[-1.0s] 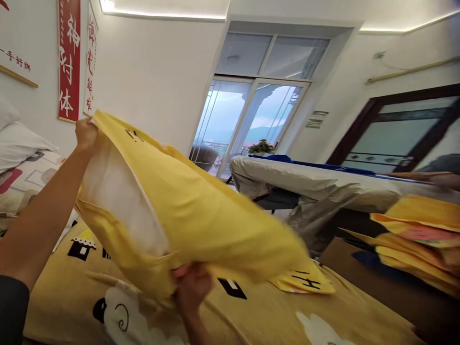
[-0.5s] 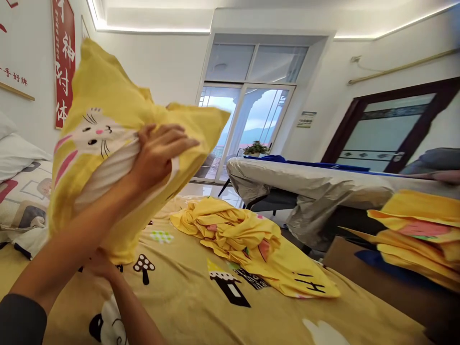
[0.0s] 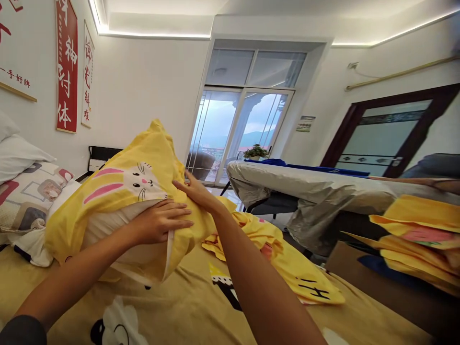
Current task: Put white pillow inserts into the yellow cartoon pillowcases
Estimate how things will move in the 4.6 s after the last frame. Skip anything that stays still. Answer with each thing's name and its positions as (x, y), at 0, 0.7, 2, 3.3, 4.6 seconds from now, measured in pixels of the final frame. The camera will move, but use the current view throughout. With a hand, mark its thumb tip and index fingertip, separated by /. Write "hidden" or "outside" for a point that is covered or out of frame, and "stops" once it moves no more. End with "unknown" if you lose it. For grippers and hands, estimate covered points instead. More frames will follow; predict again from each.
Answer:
yellow bunny pillowcase: (133, 192) (113, 207) (95, 224) (94, 216) (98, 214)
white pillow insert: (119, 230) (123, 262) (134, 278) (111, 256) (112, 253)
left hand: (180, 231)/(192, 228) (77, 205)/(78, 207) (163, 222)/(163, 222) (182, 259)/(176, 257) (183, 231)/(178, 239)
right hand: (172, 180)/(180, 177) (197, 238)/(197, 252) (207, 239)/(195, 222) (189, 215)/(195, 218) (190, 214)/(187, 210)

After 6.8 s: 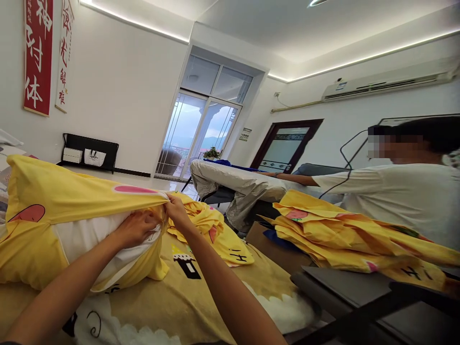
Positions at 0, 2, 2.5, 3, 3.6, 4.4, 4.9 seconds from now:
white pillow insert: (90, 240) (95, 241) (95, 241) (99, 239) stops
left hand: (154, 232)/(156, 228) (155, 213)/(159, 211) (158, 218)/(163, 216) (162, 226)/(160, 229) (160, 227)/(155, 232) (158, 229)/(162, 228) (158, 220)/(160, 220)
right hand: (162, 203)/(150, 198) (162, 206)/(158, 210) (159, 202)/(156, 210) (161, 206)/(161, 212) unknown

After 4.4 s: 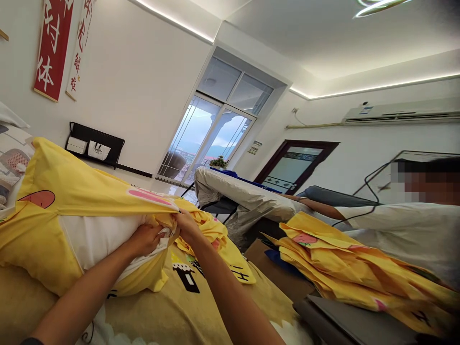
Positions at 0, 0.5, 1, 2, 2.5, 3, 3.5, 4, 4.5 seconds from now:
yellow bunny pillowcase: (90, 199) (89, 200) (89, 199) (87, 199) (99, 202) (114, 215) (119, 225) (126, 220) (128, 219)
white pillow insert: (99, 238) (99, 240) (98, 239) (100, 237) (108, 253) (111, 263) (119, 275) (123, 263) (125, 250)
left hand: (163, 235)/(166, 234) (163, 225)/(165, 225) (164, 232)/(164, 230) (168, 238)/(169, 234) (143, 200)/(148, 199) (115, 232)/(110, 242) (118, 244)/(107, 253) (113, 231)/(102, 242) (130, 218)/(136, 223)
right hand: (165, 209)/(159, 207) (166, 214)/(159, 212) (162, 215)/(156, 215) (172, 222)/(173, 227) (187, 201)/(184, 202) (200, 192)/(196, 198) (214, 179)/(209, 182) (230, 166)/(227, 172) (213, 168)/(213, 170)

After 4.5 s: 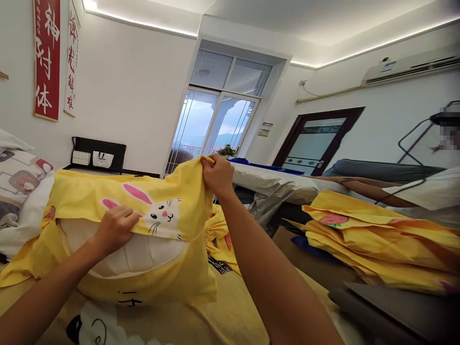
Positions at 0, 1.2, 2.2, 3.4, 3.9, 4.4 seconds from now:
yellow bunny pillowcase: (126, 220) (115, 217) (120, 217) (116, 214) (100, 205) (104, 202)
white pillow insert: (126, 251) (125, 251) (123, 255) (125, 245) (103, 228) (111, 230)
left hand: (125, 219)/(132, 223) (182, 319)/(196, 311) (178, 319)/(189, 325) (175, 298)/(180, 296) (146, 249)/(152, 241) (167, 273)/(167, 256)
right hand: (201, 160)/(202, 163) outside outside (197, 316)/(200, 327) (169, 272)/(171, 275) (180, 289)/(177, 292)

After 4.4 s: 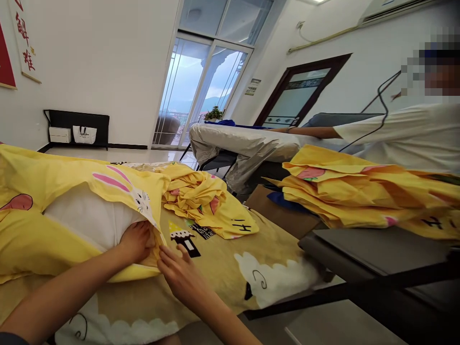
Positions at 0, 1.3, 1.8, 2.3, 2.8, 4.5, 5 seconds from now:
yellow bunny pillowcase: (75, 187) (77, 193) (77, 193) (74, 212) (77, 214) (104, 246) hidden
white pillow insert: (90, 216) (94, 226) (100, 222) (104, 212) (99, 209) (108, 199) hidden
left hand: (152, 250)/(152, 233) (156, 266)/(158, 266) (150, 256)/(156, 255) (159, 247)/(164, 250) (155, 235)/(148, 238) (2, 240)/outside unknown
right hand: (163, 268)/(161, 270) (165, 270)/(164, 269) (169, 264)/(172, 271) (154, 243)/(154, 248) (162, 260)/(165, 262) unknown

